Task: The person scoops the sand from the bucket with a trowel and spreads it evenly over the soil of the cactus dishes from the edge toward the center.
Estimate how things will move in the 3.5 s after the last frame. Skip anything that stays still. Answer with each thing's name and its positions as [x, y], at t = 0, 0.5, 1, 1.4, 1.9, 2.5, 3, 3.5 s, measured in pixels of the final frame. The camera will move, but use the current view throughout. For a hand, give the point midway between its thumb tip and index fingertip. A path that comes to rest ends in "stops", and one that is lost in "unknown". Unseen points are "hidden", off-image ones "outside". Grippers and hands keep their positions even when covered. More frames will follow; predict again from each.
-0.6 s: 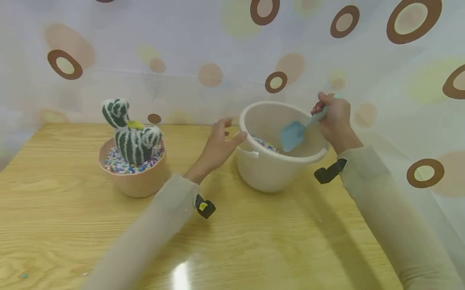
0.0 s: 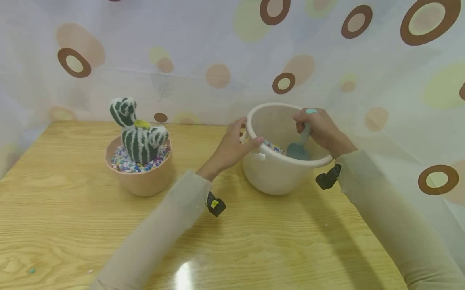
light blue trowel: [302, 143] [291, 143] [287, 138] [296, 131] [299, 122] [296, 117] [281, 113] [264, 112]
left hand: [262, 129] [265, 132] [264, 135] [262, 132] [255, 133] [237, 139] [219, 144] [203, 153]
right hand: [300, 122] [298, 116] [313, 107] [331, 107] [339, 107] [340, 107] [325, 102] [309, 100]

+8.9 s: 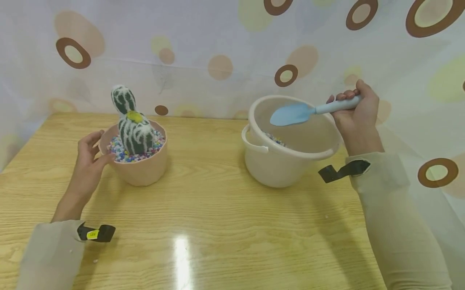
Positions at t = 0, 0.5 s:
light blue trowel: [315, 110] [302, 124]
right hand: [356, 90] [334, 97]

